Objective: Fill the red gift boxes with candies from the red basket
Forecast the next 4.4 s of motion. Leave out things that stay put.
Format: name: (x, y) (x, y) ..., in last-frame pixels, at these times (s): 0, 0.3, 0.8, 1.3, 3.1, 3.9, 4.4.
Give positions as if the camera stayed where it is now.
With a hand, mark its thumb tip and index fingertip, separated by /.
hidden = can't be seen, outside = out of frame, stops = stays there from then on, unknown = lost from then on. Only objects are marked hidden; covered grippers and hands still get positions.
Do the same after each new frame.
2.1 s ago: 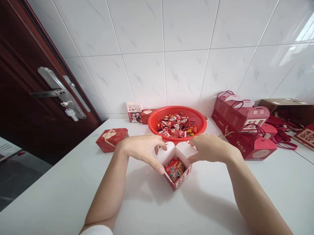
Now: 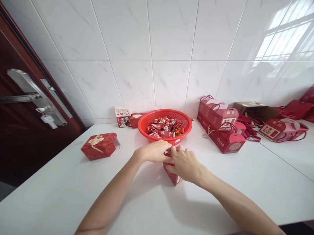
red gift box with white square label: (175, 170) (212, 144) (252, 133) (255, 138) (250, 139) stops
gift box with cartoon wedding couple: (123, 117) (123, 117) (123, 117) (123, 117) hidden (169, 154) (169, 160)
left hand: (173, 162)/(168, 158) (169, 143)/(167, 141) (157, 139)/(158, 136) (156, 142)/(158, 137) unknown
right hand: (169, 164)/(173, 156) (211, 137)/(218, 133) (243, 128)/(254, 126) (242, 122)/(246, 125) (183, 152)/(180, 152) (177, 116)/(176, 118) (170, 124)/(169, 124)

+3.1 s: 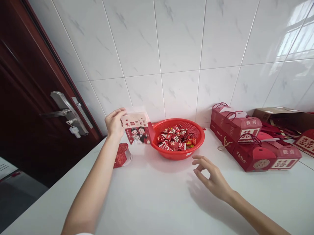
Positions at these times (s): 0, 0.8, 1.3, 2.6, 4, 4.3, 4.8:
right hand: (196, 168)/(193, 167) (187, 127)/(187, 128) (180, 134)/(180, 134) (182, 134)/(181, 134) (183, 125)/(183, 127) (184, 126)/(186, 126) (180, 130)/(185, 129)

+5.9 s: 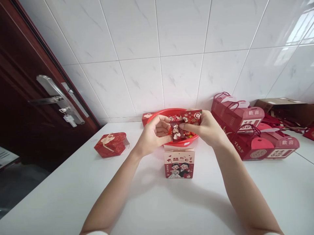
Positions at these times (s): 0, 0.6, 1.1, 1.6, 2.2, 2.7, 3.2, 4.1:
gift box with cartoon wedding couple: (179, 164) (180, 163) (183, 162) (183, 162) (183, 162) (182, 165) (183, 163) (177, 146)
bunch of dark red candy packets: (184, 124) (193, 130) (191, 128) (185, 130) (188, 122) (183, 140) hidden hidden
left hand: (176, 138)/(171, 125) (178, 148)/(180, 144) (180, 147)/(181, 147) (181, 160)/(183, 144) (181, 160)/(178, 144) (177, 164)/(182, 143) (175, 162)/(181, 144) (169, 133)/(173, 123)
right hand: (179, 125)/(178, 122) (190, 132)/(186, 129) (189, 130)/(185, 128) (187, 132)/(184, 131) (179, 127)/(181, 127) (183, 145)/(178, 142) (183, 146)/(176, 151) (188, 135)/(182, 124)

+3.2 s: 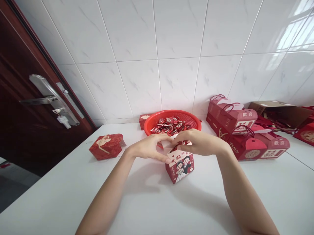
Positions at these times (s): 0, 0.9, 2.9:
gift box with cartoon wedding couple: (180, 164) (174, 148) (175, 151)
left hand: (172, 163)/(178, 145) (166, 135)/(170, 125) (169, 133)/(165, 129)
right hand: (180, 147)/(173, 152) (185, 137)/(179, 126) unknown

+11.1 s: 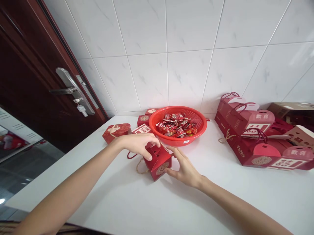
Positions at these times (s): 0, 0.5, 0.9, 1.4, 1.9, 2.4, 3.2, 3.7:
red gift box with gold emblem and twine handle: (158, 161) (166, 160) (172, 164) (170, 165) (167, 177) (173, 180) (172, 179) (175, 182)
left hand: (150, 159)/(159, 149) (166, 151)/(164, 151) (162, 167)/(171, 159) (157, 171)/(176, 150) (160, 182)/(177, 150) (163, 188)/(173, 147) (167, 188)/(170, 158) (165, 188)/(182, 152)
right hand: (165, 169)/(163, 148) (168, 169)/(165, 148) (178, 171)/(180, 160) (177, 171)/(184, 174) (175, 187)/(171, 191) (187, 169)/(191, 167) (177, 158)/(188, 165) (192, 195)/(181, 151)

